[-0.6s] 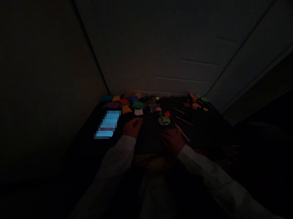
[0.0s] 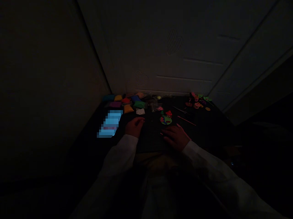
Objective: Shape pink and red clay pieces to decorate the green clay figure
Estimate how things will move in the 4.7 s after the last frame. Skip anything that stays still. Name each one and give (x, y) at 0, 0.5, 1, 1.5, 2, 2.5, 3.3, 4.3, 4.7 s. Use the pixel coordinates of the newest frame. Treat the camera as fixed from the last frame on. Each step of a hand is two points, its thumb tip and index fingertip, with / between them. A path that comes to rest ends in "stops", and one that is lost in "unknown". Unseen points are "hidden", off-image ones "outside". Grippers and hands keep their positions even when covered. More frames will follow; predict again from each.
right hand: (165, 138)/(162, 131) (164, 146)/(159, 135) (164, 147)/(159, 136) (164, 148)/(158, 136) (163, 138)/(163, 132) (158, 136)/(160, 134) (159, 143)/(158, 131) (157, 145)/(156, 132) (157, 147)/(156, 133)

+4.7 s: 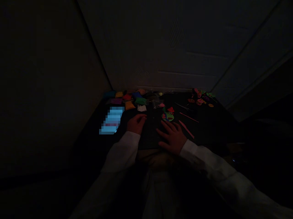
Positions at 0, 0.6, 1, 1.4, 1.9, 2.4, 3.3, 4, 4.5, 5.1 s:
left hand: (145, 117)/(146, 116) (145, 117)/(147, 116) (145, 118)/(147, 116) (145, 118)/(146, 116) (145, 118)/(147, 117) (145, 118)/(147, 117) (145, 118)/(147, 117) (146, 120)/(148, 119) (140, 121)/(142, 119) (141, 122)/(143, 120)
right hand: (159, 143)/(158, 130) (161, 143)/(158, 129) (160, 143)/(158, 129) (160, 144)/(157, 130) (160, 139)/(157, 127) (160, 130)/(161, 129) (159, 143)/(155, 130) (160, 141)/(156, 128) (163, 144)/(156, 132) (163, 131)/(160, 127)

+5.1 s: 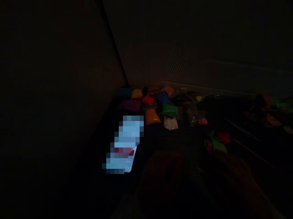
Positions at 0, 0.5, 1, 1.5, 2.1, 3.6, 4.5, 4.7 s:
pink plastic sculpting knife: (256, 182) (256, 182) (256, 182) (256, 182) (256, 182) hidden (244, 181) (227, 183)
left hand: (178, 163)/(180, 157) (176, 162)/(178, 156) (176, 159)/(177, 152) (176, 159)/(176, 152) (169, 153)/(166, 143) (194, 163)/(197, 157) (200, 171)/(197, 166) (201, 172)/(198, 167)
right hand: (213, 179)/(205, 168) (210, 181)/(207, 173) (198, 200)/(195, 166) (198, 204)/(194, 167) (200, 197)/(198, 164) (244, 184)/(239, 162) (245, 185)/(237, 174) (225, 186)/(220, 178)

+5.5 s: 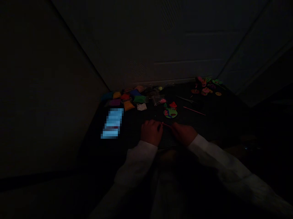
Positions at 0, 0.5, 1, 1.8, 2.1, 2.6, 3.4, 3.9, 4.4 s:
pink plastic sculpting knife: (172, 127) (172, 127) (198, 120) stops
thin pink clay strip: (162, 125) (161, 124) (154, 125) stops
tiny pink clay ball: hidden hidden (162, 122) (161, 124) (167, 120) (178, 112) hidden hidden hidden
left hand: (162, 126)/(161, 125) (161, 127)/(161, 126) (154, 126)/(155, 122) stops
right hand: (171, 129)/(173, 130) (171, 129)/(173, 130) (200, 124)/(197, 120) (162, 124)/(163, 122) (162, 123)/(162, 123) (180, 115)/(178, 112) (190, 111)/(188, 113) (187, 113)/(186, 113) (188, 114)/(186, 114)

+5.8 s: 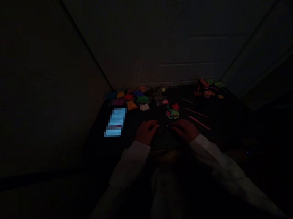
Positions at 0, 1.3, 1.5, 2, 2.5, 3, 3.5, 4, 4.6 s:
left hand: (157, 127)/(157, 121) (160, 129)/(161, 126) (160, 128)/(161, 126) (159, 128)/(160, 125) (160, 128)/(159, 126) (160, 128)/(159, 126) (159, 128)/(159, 124) (159, 128)/(159, 127) (158, 127)/(159, 121)
right hand: (172, 129)/(170, 125) (166, 131)/(164, 129) (167, 131)/(166, 129) (171, 126)/(167, 123) (177, 121)/(180, 125) (173, 126)/(173, 125) (172, 127)/(170, 125) (177, 128)/(175, 124) (169, 128)/(167, 126)

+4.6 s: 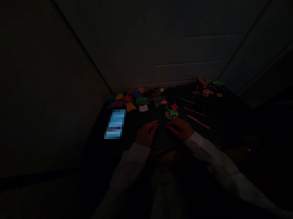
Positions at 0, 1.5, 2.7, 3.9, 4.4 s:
left hand: (157, 127)/(158, 121) (157, 127)/(155, 120) (159, 129)/(159, 128) (154, 130)/(156, 125) (150, 127)/(151, 125)
right hand: (168, 128)/(166, 126) (170, 127)/(168, 125) (169, 129)/(165, 124) (173, 128)/(168, 124) (161, 138)/(157, 131)

